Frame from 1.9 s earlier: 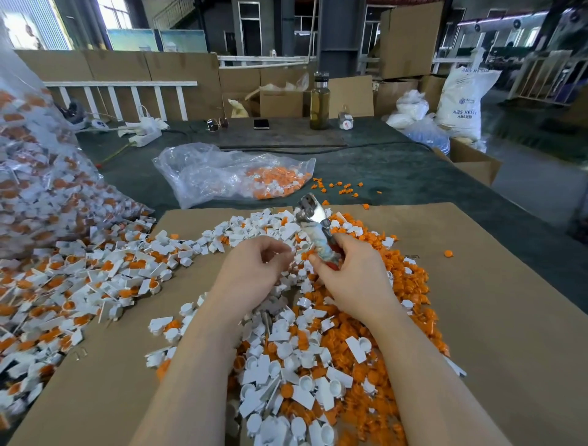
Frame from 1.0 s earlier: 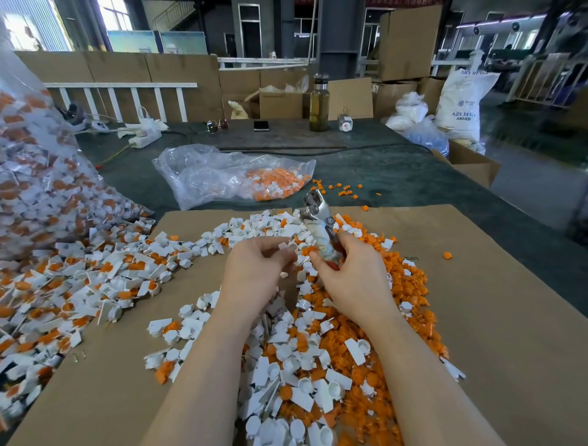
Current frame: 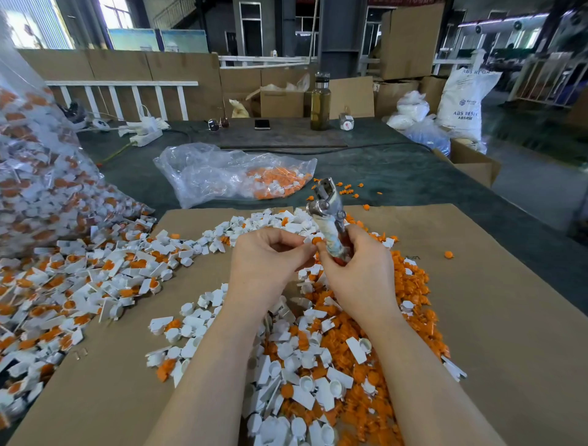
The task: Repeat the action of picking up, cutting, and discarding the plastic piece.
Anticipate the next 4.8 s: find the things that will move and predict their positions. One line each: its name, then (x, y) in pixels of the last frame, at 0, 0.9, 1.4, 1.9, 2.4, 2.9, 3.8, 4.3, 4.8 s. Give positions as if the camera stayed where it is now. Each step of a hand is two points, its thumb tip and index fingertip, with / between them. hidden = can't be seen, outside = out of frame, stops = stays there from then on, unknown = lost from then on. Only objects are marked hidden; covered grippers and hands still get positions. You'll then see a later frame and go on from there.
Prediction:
metal pliers with taped red handles: (332, 222) (319, 233) (308, 245) (306, 246) (315, 240) (301, 242) (382, 226) (344, 235) (341, 212)
white and orange plastic piece: (311, 241) (285, 227) (279, 223) (276, 223) (151, 241) hidden hidden hidden hidden
left hand: (312, 247)/(309, 248) (285, 230)/(284, 231) (281, 227)/(279, 227) (273, 226)/(275, 226) (150, 247)/(155, 238) (320, 268)/(316, 246) (266, 250)/(242, 241) (299, 259)/(265, 240) (317, 281)/(282, 237)
right hand: (317, 244)/(328, 247) (313, 265)/(314, 261) (306, 281)/(300, 274) (305, 275)/(301, 276) (315, 267)/(320, 271) (306, 275)/(308, 262) (384, 268)/(409, 253) (353, 269)/(362, 259) (336, 257)/(327, 239)

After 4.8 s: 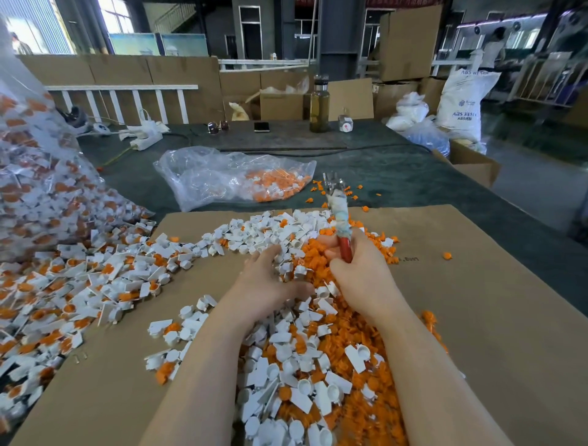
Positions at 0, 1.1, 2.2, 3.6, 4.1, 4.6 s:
metal pliers with taped red handles: (339, 214) (318, 241) (333, 211) (332, 205) (321, 210) (319, 224)
white and orange plastic piece: hidden hidden (294, 248) (309, 239) (305, 241) (283, 231)
left hand: (316, 283)/(281, 239) (307, 267)/(293, 264) (293, 244)/(287, 248) (310, 243)/(304, 247) (306, 238)/(300, 246) (282, 230)/(279, 235)
right hand: (334, 259)/(325, 241) (316, 271)/(332, 251) (321, 242)/(332, 233) (314, 237)/(331, 225) (310, 244)/(322, 230) (310, 259)/(313, 250)

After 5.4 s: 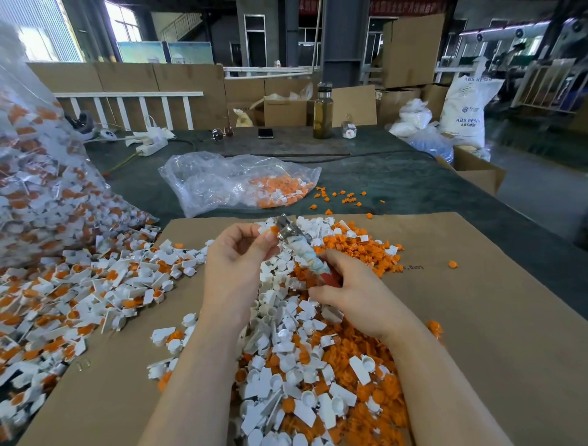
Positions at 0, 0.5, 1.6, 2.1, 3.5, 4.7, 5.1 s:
metal pliers with taped red handles: (304, 250) (323, 227) (302, 251) (302, 255) (324, 253) (323, 231) (319, 234)
white and orange plastic piece: (271, 230) (308, 249) (270, 229) (270, 228) hidden hidden hidden
left hand: (269, 233)/(268, 235) (306, 247)/(302, 252) (271, 234)/(272, 236) (269, 232)/(271, 235) (222, 233)/(220, 231) (315, 253)/(305, 249) (314, 257)/(307, 251)
right hand: (304, 286)/(307, 272) (312, 248)/(316, 246) (297, 286)/(302, 264) (310, 288)/(302, 281) (327, 272)/(337, 278) (311, 260)/(315, 256) (308, 262)/(307, 255)

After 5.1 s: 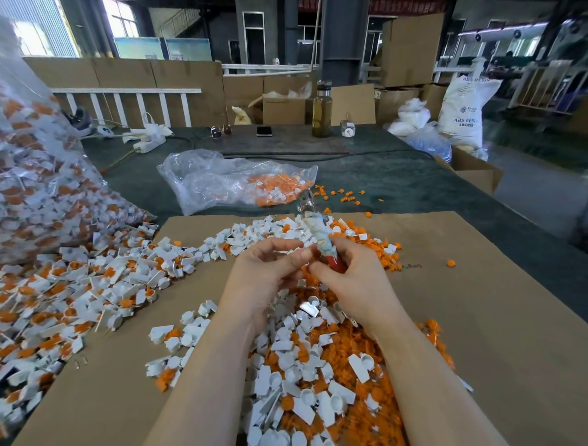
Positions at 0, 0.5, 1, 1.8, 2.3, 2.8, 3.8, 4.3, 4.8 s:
metal pliers with taped red handles: (319, 232) (334, 225) (343, 218) (339, 221) (337, 222) (335, 223) (321, 248) (322, 229) (326, 230)
white and orange plastic piece: (310, 246) (306, 247) (305, 250) (311, 244) (314, 244) (314, 245) (284, 234) (308, 250) (301, 245)
left hand: (314, 255)/(306, 249) (305, 250)/(302, 246) (309, 259)/(303, 250) (314, 252)/(311, 251) (318, 251)/(310, 251) (318, 250)/(316, 251) (284, 237)/(281, 237) (306, 247)/(301, 253) (300, 244)/(296, 248)
right hand: (308, 260)/(307, 253) (313, 257)/(320, 250) (321, 246)/(326, 245) (319, 243)/(330, 248) (319, 246)/(330, 249) (318, 248)/(331, 252) (317, 283)/(315, 273) (311, 252)/(317, 248) (316, 254)/(317, 245)

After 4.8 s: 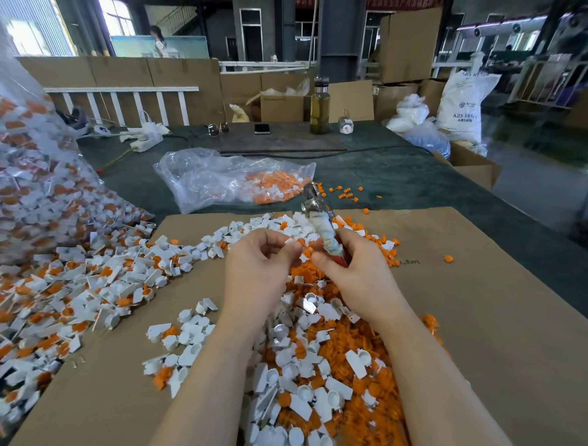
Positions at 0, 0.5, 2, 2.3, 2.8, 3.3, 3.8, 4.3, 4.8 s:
metal pliers with taped red handles: (322, 226) (308, 250) (334, 244) (319, 259) (316, 261) (321, 255) (314, 263) (318, 259) (314, 255)
white and orange plastic piece: (298, 242) (276, 229) (170, 241) hidden hidden hidden hidden hidden hidden
white and orange plastic piece: hidden hidden hidden hidden hidden (272, 262) (267, 250) (266, 250) (278, 250)
left hand: (296, 240)/(292, 245) (274, 232)/(273, 232) (154, 253)/(161, 244) (254, 246)/(248, 241) (284, 277)/(281, 270) (270, 256)/(279, 252) (257, 264)/(268, 238) (266, 252)/(263, 241) (280, 250)/(280, 240)
right hand: (312, 251)/(314, 242) (305, 282)/(305, 271) (338, 265)/(348, 269) (323, 278)/(330, 267) (320, 280)/(330, 276) (327, 277)/(333, 273) (317, 281)/(327, 277) (330, 279)/(333, 270) (327, 274)/(335, 273)

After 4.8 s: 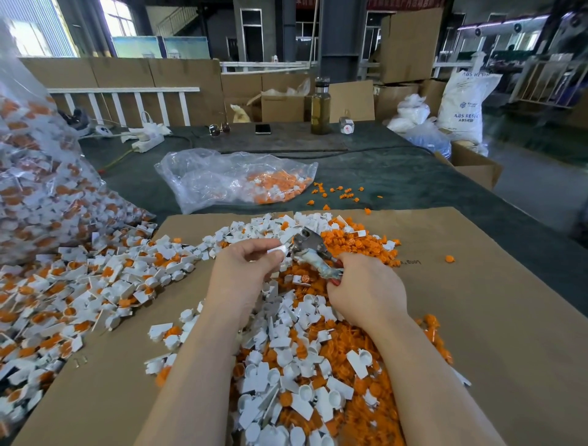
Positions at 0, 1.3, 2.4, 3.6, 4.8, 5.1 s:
metal pliers with taped red handles: (315, 255) (330, 222) (318, 227) (312, 253) (339, 241) (318, 254)
white and orange plastic piece: (279, 250) (311, 244) (307, 246) (280, 232) hidden hidden
left hand: (281, 250)/(281, 240) (310, 249)/(305, 248) (304, 241)/(299, 248) (278, 229)/(282, 235) (151, 242)/(154, 238) (279, 252)/(274, 243)
right hand: (328, 274)/(336, 273) (314, 248)/(325, 245) (313, 254)/(316, 252) (317, 285)/(309, 287) (341, 262)/(351, 271) (312, 272)/(328, 274)

